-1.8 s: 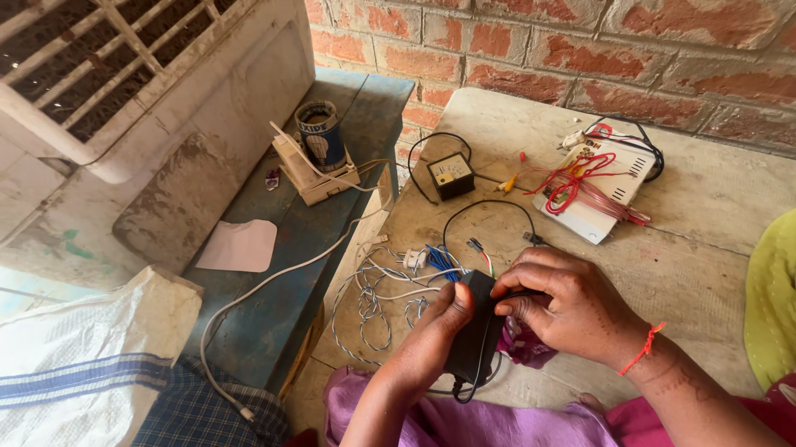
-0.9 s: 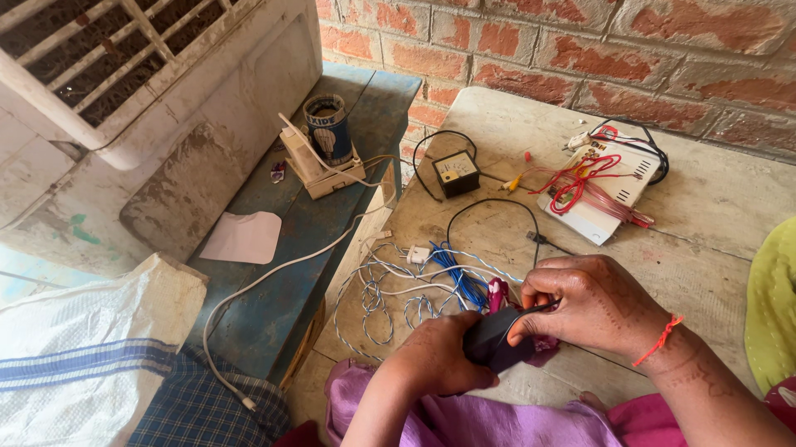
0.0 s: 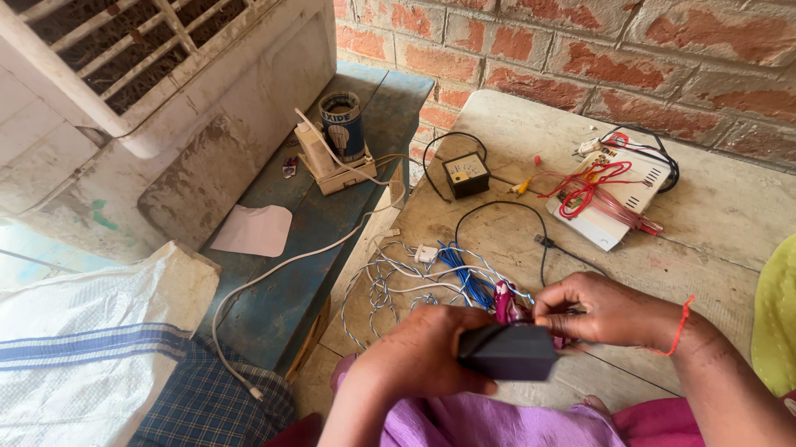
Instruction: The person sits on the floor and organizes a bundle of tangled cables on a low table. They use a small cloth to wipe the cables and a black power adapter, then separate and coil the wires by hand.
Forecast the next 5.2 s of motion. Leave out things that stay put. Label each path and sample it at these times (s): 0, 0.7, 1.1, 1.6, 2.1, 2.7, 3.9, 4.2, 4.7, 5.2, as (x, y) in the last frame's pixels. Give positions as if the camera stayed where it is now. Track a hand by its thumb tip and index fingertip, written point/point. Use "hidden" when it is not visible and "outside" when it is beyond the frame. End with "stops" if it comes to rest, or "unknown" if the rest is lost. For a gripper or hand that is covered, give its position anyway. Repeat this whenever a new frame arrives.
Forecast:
black power adapter: (507, 353) (463, 273) (420, 249) (390, 251) (486, 307) (524, 364) (462, 282) (483, 346) (419, 272) (379, 244)
blue and white twisted wire: (388, 304) (445, 335) (451, 319) (451, 311) (417, 307) (426, 315) (448, 341) (484, 300) (455, 327) (446, 332)
left hand: (491, 397)/(498, 335) (473, 309)/(450, 260) (438, 272)/(399, 239) (394, 248)/(385, 244) (480, 331)/(473, 288) (502, 395)/(512, 342) (457, 318)/(455, 271) (472, 376)/(481, 334) (436, 300)/(410, 269) (385, 249)/(379, 239)
right hand: (536, 330)/(552, 338) (526, 289)/(527, 302) (504, 307)/(497, 284) (528, 269)/(519, 261) (540, 297)/(517, 284) (534, 299)/(530, 297) (544, 252)/(546, 264) (574, 227)/(565, 235) (607, 215)/(592, 218) (536, 270)/(533, 255)

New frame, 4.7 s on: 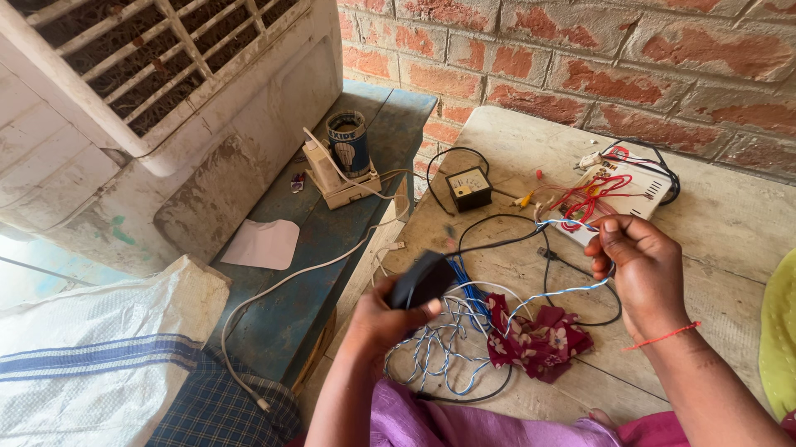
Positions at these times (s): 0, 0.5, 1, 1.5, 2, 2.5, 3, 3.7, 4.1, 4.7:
black power adapter: (422, 283) (383, 256) (409, 271) (419, 301) (482, 335) (483, 358) (453, 343) (430, 322) (436, 317) (437, 319)
blue and white twisted wire: (458, 338) (449, 343) (457, 351) (457, 351) (457, 351) (457, 351) (488, 360) (465, 349) (482, 344) (474, 347)
left hand: (439, 311)/(413, 281) (388, 261)/(383, 251) (409, 273)/(413, 263) (399, 289)/(410, 294) (478, 295)/(483, 276) (515, 322)/(484, 277) (480, 300)/(468, 298) (422, 267)/(422, 265) (428, 266)/(428, 269) (426, 265)/(426, 275)
right hand: (605, 227)/(591, 230) (537, 281)/(534, 267) (496, 326)/(498, 324) (526, 294)/(527, 286) (514, 288)/(514, 284) (496, 310)/(497, 305) (522, 310)/(525, 297) (513, 299)/(494, 304) (528, 300)/(503, 269) (489, 343)/(467, 292)

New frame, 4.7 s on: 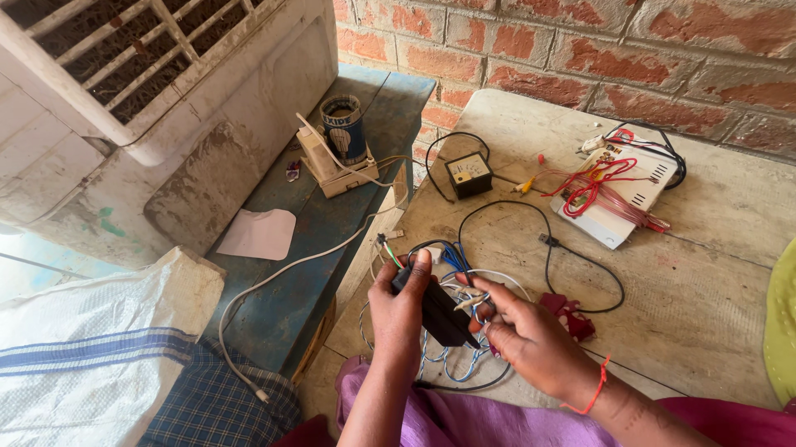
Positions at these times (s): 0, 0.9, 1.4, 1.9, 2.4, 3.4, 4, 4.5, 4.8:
black power adapter: (435, 308) (436, 305) (432, 300) (434, 300) (444, 303) (423, 318) (463, 317) (436, 309) (420, 305)
blue and white twisted wire: (473, 335) (460, 349) (462, 349) (463, 347) (475, 339) (467, 338) (470, 334) (469, 325) (448, 324)
left hand: (423, 253)/(425, 263) (404, 254)/(418, 263) (422, 262)/(412, 258) (412, 261)/(417, 260) (425, 256)/(425, 257) (405, 275)/(386, 293) (454, 281)/(454, 288) (431, 265)/(454, 272) (347, 260)/(364, 263)
right hand: (489, 331)/(466, 280) (470, 336)/(451, 287) (460, 341)/(446, 289) (456, 345)/(446, 290) (478, 333)/(460, 282) (484, 294)/(479, 294) (485, 288)/(478, 279) (468, 309)/(461, 281) (485, 338)/(471, 334)

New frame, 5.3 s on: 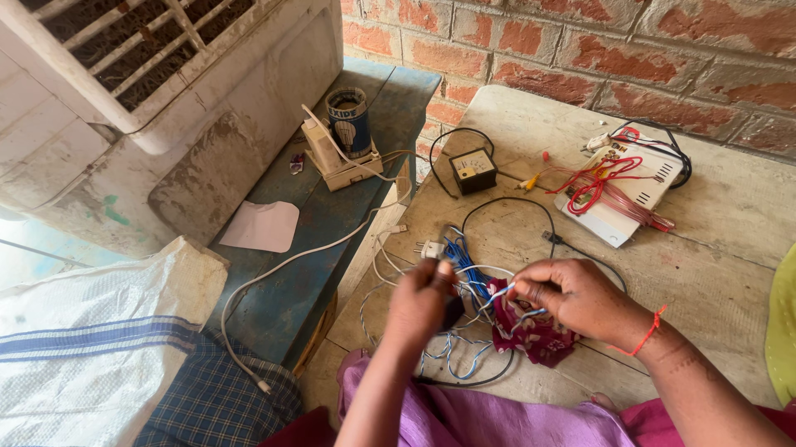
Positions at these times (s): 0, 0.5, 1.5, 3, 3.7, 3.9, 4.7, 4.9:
black power adapter: (445, 313) (441, 318) (432, 331) (441, 346) (441, 346) (441, 346) (421, 330) (407, 332)
blue and white twisted wire: (473, 320) (487, 299) (475, 284) (472, 279) (466, 286) (469, 287) (409, 300) (403, 298)
left hand: (447, 260)/(454, 278) (510, 290)/(507, 306) (438, 253)/(453, 278) (478, 272)/(490, 281) (482, 274)/(489, 284) (489, 275)/(493, 290) (356, 254)/(388, 256) (356, 247)/(385, 254)
right hand: (518, 291)/(511, 287) (522, 270)/(520, 265) (600, 219)/(581, 227) (496, 289)/(488, 266) (494, 303)/(481, 277) (489, 311)/(480, 292) (472, 347)/(473, 338) (497, 336)/(485, 333)

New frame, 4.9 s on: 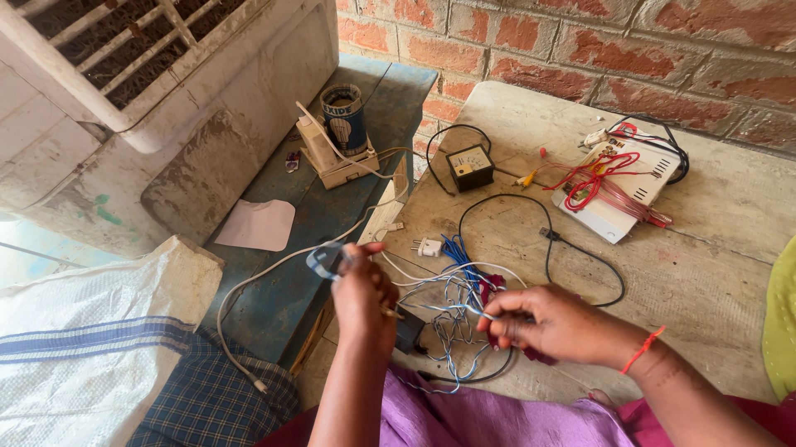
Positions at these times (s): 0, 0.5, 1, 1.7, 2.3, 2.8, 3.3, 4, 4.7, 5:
black power adapter: (403, 330) (420, 338) (420, 338) (420, 338) (420, 338) (420, 338) (420, 338) (420, 338) (437, 329) (412, 316)
blue and white twisted wire: (398, 296) (482, 288) (477, 286) (497, 289) (500, 283) (447, 271) (427, 247) (470, 269) (397, 258) (356, 246)
left hand: (351, 245)/(380, 251) (516, 303)/(507, 306) (496, 290)/(500, 312) (496, 318)/(495, 321) (504, 300)/(506, 317) (441, 256)/(453, 278) (406, 245)/(423, 264) (470, 269)/(495, 274) (393, 246)/(412, 258) (350, 236)/(369, 248)
right hand: (493, 333)/(481, 330) (511, 281)/(510, 277) (503, 282)/(498, 260) (473, 307)/(482, 269) (490, 278)/(500, 283) (505, 282)/(505, 293) (521, 257)/(503, 273) (487, 285)/(487, 293) (469, 330)/(474, 323) (472, 332)/(468, 328)

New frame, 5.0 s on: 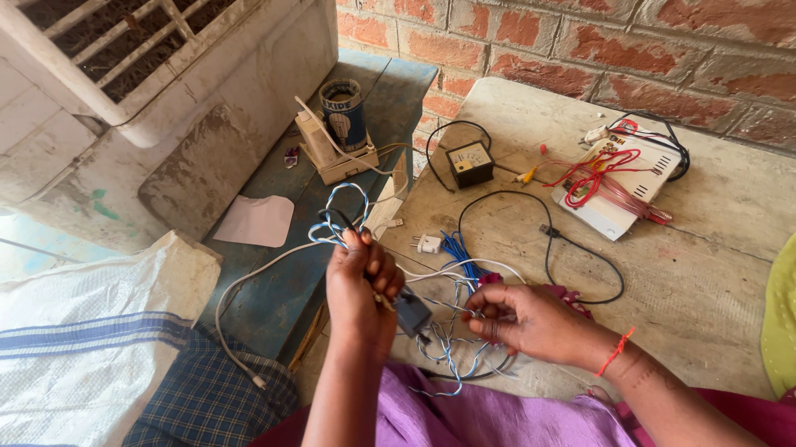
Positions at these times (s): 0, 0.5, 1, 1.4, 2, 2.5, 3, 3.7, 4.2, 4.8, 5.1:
black power adapter: (410, 313) (382, 324) (422, 326) (420, 324) (423, 326) (425, 327) hidden hidden (407, 311) (402, 338) (402, 338)
blue and white twisted wire: (354, 242) (454, 267) (515, 298) (509, 296) (407, 263) (410, 259) (451, 264) (432, 266) (340, 258) (480, 278) (494, 297)
left hand: (348, 232)/(368, 244) (443, 262)/(446, 281) (544, 325)/(504, 308) (528, 320)/(505, 309) (411, 247)/(433, 269) (400, 247)/(426, 265) (451, 260)/(479, 264) (442, 262)/(465, 277) (341, 241)/(365, 257) (506, 298)/(482, 306) (524, 317)/(505, 315)
right hand: (471, 329)/(467, 325) (525, 247)/(516, 258) (524, 246)/(516, 250) (526, 242)/(520, 248) (474, 298)/(468, 295) (500, 271)/(483, 252) (481, 311)/(473, 256) (476, 329)/(465, 255) (474, 337)/(477, 338) (511, 271)/(512, 263) (507, 274)/(517, 267)

